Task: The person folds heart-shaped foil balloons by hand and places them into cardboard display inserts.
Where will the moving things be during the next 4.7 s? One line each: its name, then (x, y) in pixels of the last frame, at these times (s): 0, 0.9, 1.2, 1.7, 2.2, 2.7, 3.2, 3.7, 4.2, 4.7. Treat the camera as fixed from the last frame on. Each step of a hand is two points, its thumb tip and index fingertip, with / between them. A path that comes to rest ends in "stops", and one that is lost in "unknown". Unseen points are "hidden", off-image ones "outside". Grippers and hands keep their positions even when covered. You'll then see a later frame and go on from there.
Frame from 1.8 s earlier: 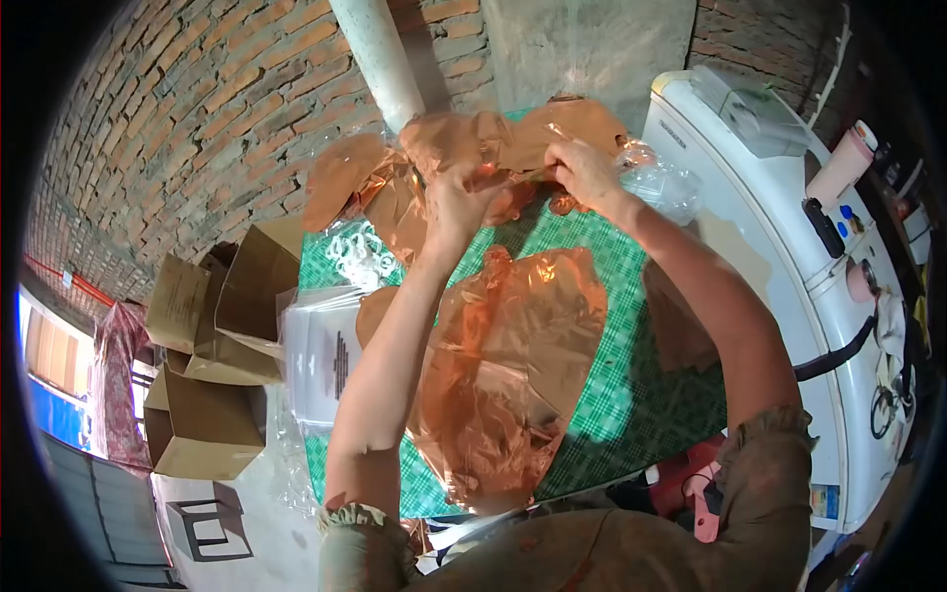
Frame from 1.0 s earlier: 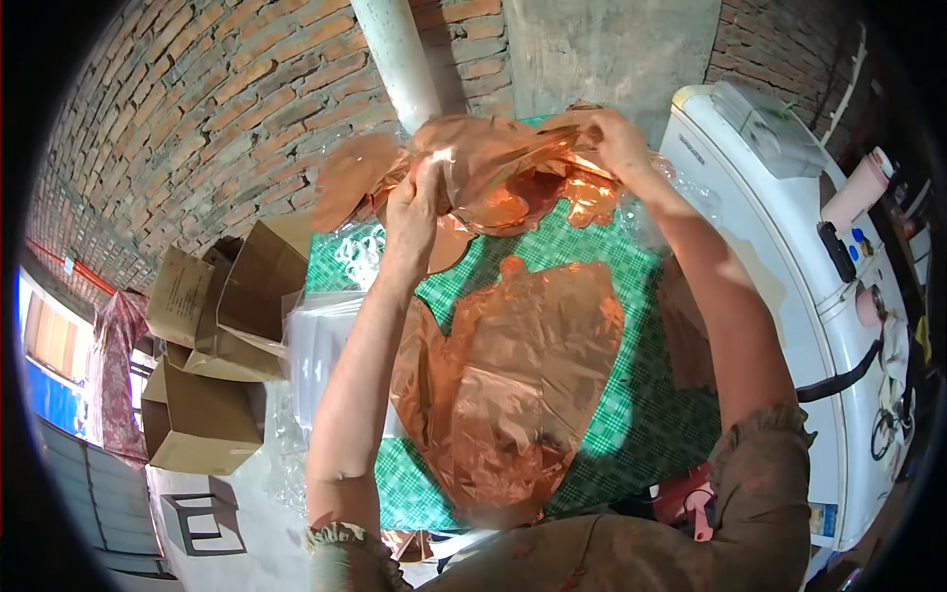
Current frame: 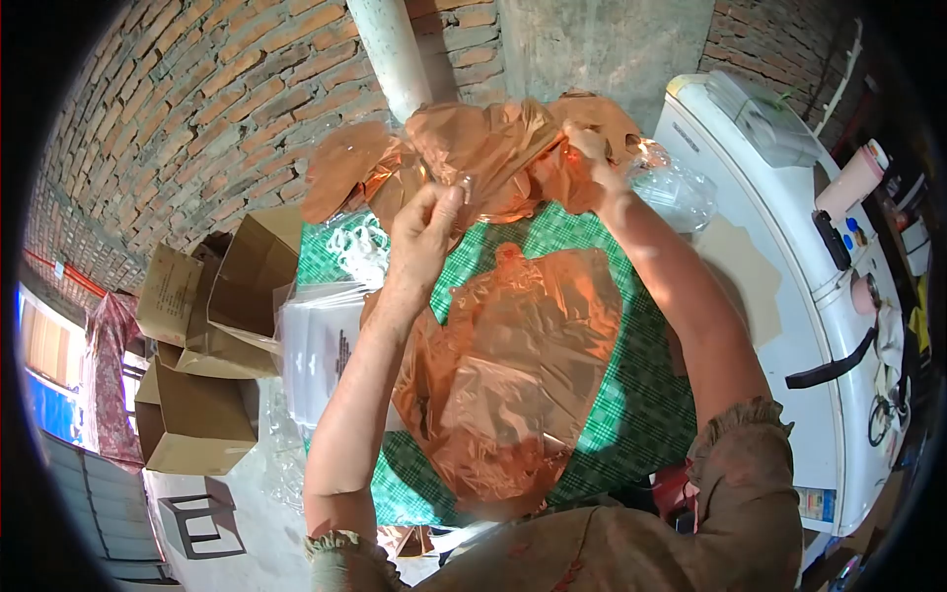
rose-gold foil balloon: (481, 151) (219, 261) (206, 262) (277, 532) (299, 554) (400, 509) (493, 472) (533, 435) (524, 417) (518, 418)
left hand: (451, 189)/(459, 212) (115, 325)/(117, 291) (104, 280)/(123, 265) unknown
right hand: (558, 123)/(539, 128) (588, 121)/(597, 119) (511, 125)/(519, 122) (415, 425)/(346, 394) (424, 471)/(394, 448) (530, 415)/(510, 342) (569, 391)/(564, 384) (558, 285)/(568, 284) (524, 242)/(527, 232) (516, 248)/(518, 237)

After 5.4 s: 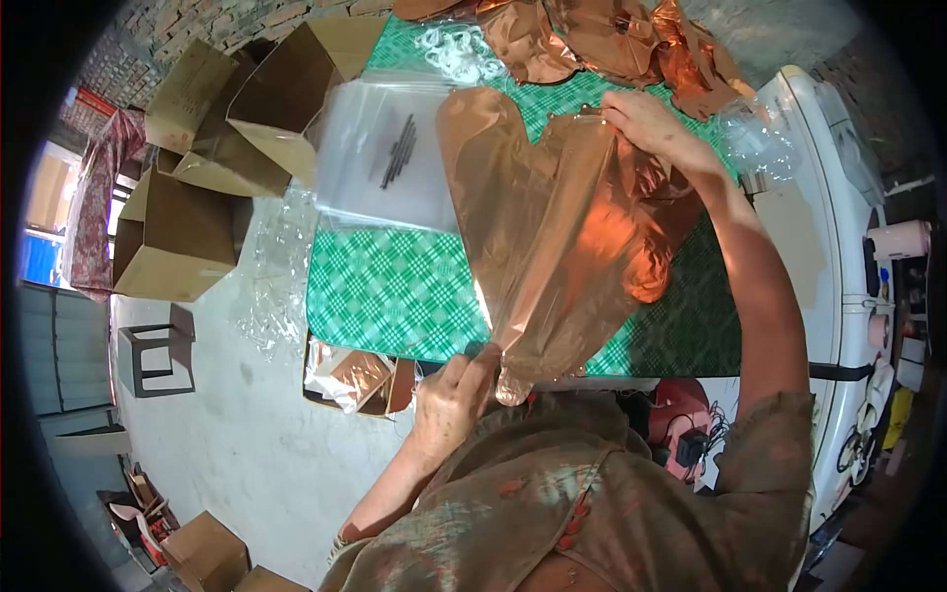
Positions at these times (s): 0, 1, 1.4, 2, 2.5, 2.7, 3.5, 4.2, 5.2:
right hand: (604, 111)/(609, 110) (579, 127)/(578, 103) (559, 180)/(535, 167) (558, 176)/(538, 164) (561, 172)/(545, 158) (557, 190)/(544, 158) (554, 193)/(541, 157) (565, 174)/(546, 152) (561, 183)/(550, 150)

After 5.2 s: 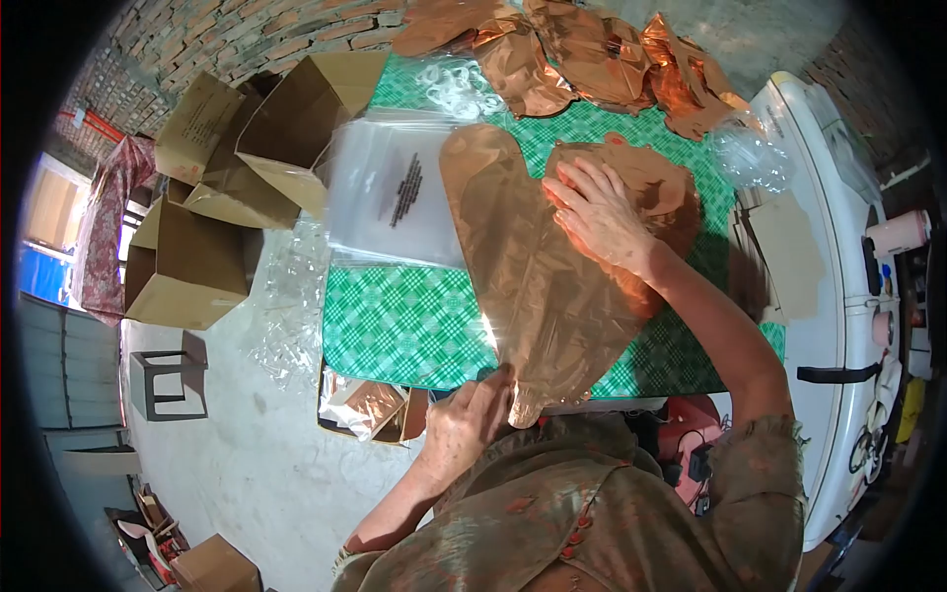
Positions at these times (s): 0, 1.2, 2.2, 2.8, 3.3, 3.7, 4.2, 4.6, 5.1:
rose-gold heart foil balloon: (496, 226) (493, 228) (560, 235) (569, 233) (564, 232) (569, 235) (576, 232) (579, 238) (582, 242)
left hand: (499, 396)/(502, 368) (459, 160)/(440, 154) (532, 239)/(547, 208) (571, 266)/(576, 223) (543, 216)/(539, 174) (563, 234)/(555, 187) (572, 236)/(565, 184) (580, 251)/(577, 202) (579, 255)/(577, 209)
right hand: (562, 214)/(550, 182) (561, 213)/(551, 180) (565, 221)/(558, 185) (568, 209)/(570, 168) (571, 205)/(567, 172) (573, 191)/(562, 163) (575, 198)/(567, 165) (578, 204)/(572, 167) (590, 211)/(578, 187)

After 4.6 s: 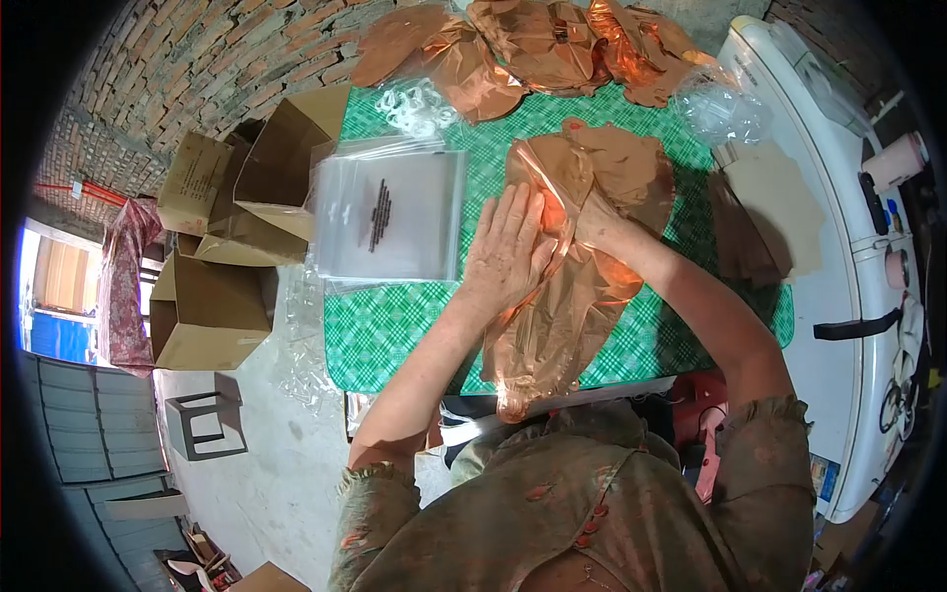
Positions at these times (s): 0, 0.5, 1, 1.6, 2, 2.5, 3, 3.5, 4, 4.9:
rose-gold foil balloon: (565, 275) (570, 272) (584, 264) (579, 266) (578, 267) (572, 270) (560, 266) (555, 263) (549, 262) (544, 269)
rose-gold heart foil balloon: (550, 229) (555, 233) (572, 236) (566, 246) (566, 248) (564, 254) (553, 258) (550, 256) (547, 259) (543, 266)
right hand: (541, 197)/(527, 162) (549, 202)/(534, 181) (642, 157)/(654, 138) (601, 119)/(597, 131) (652, 160)/(670, 160) (623, 150)/(625, 164) (633, 214)/(635, 186) (590, 260)/(599, 209) (565, 294)/(577, 235) (536, 322)/(555, 259)

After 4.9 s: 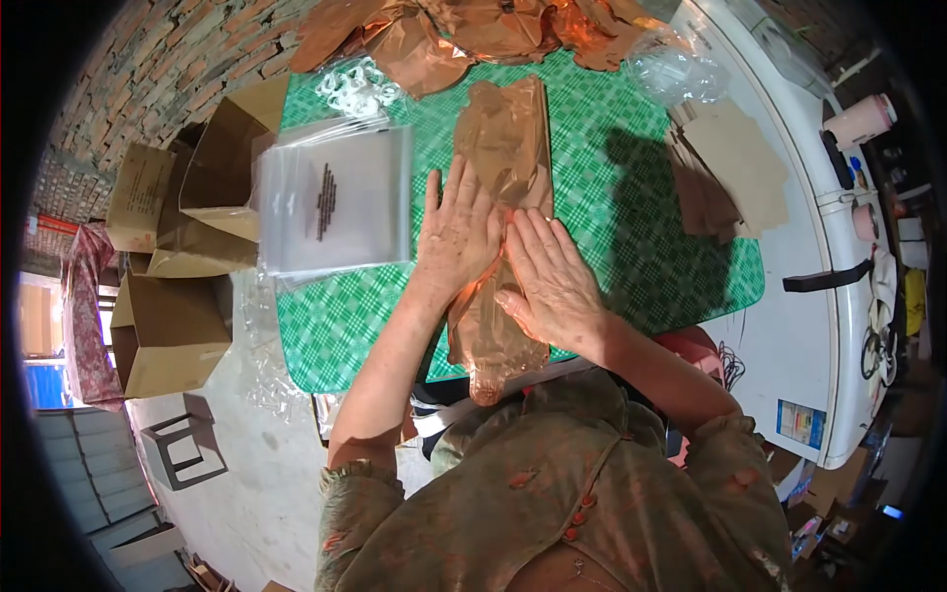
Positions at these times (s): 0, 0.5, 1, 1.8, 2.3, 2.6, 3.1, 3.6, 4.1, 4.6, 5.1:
left hand: (491, 213)/(486, 172) (484, 204)/(474, 162) (530, 229)/(534, 189) (528, 232)/(533, 192) (530, 232)/(535, 190) (528, 231)/(535, 190) (528, 230)/(534, 191) (524, 228)/(533, 192) (526, 237)/(528, 197) (522, 233)/(531, 191) (522, 232)/(532, 190)
right hand: (500, 296)/(514, 228) (499, 298)/(506, 234) (499, 300)/(510, 243) (560, 382)/(538, 341) (531, 159)/(534, 116) (529, 120)/(531, 84) (545, 181)/(531, 142) (557, 401)/(530, 355) (501, 219)/(496, 171) (536, 108)/(548, 88) (532, 127)/(552, 129)

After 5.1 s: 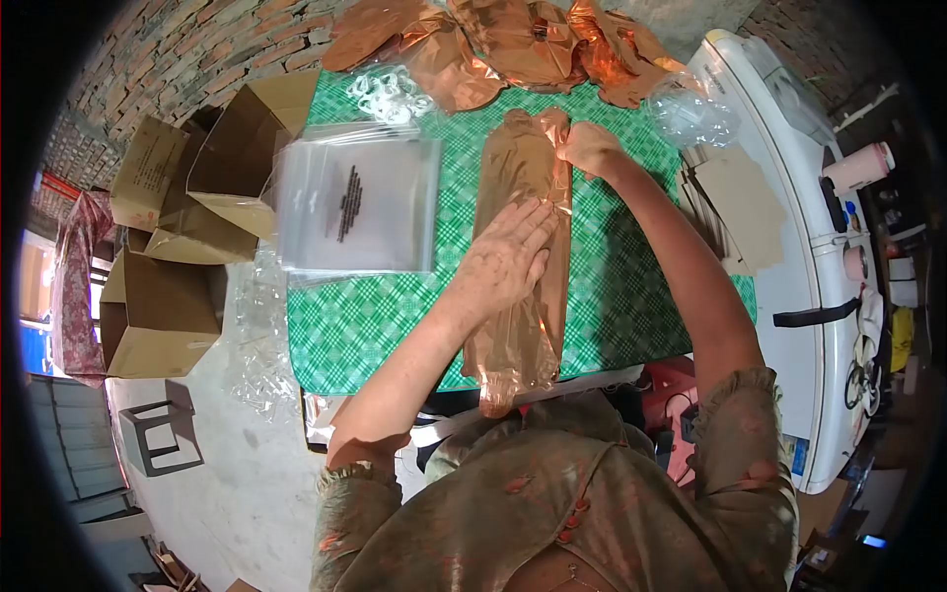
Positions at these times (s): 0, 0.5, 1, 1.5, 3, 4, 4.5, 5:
rose-gold foil balloon: (521, 258) (519, 254) (518, 256) (520, 255) (525, 258) (561, 301) (560, 296) (546, 237)
rose-gold heart foil balloon: (519, 258) (518, 254) (517, 256) (518, 255) (525, 258) (561, 301) (560, 296) (546, 237)
left hand: (542, 255)/(554, 216) (540, 255)/(552, 215) (541, 255)/(554, 215) (542, 255)/(552, 211) (537, 238)/(545, 189) (521, 347)/(561, 294) (528, 329)/(555, 300) (525, 252)/(532, 238)
right hand: (556, 155)/(574, 160) (540, 165)/(540, 173) (538, 182)/(541, 182) (555, 189)/(560, 183) (556, 272)/(542, 250) (591, 318)/(581, 302) (586, 318)/(577, 303) (581, 244)/(571, 249)

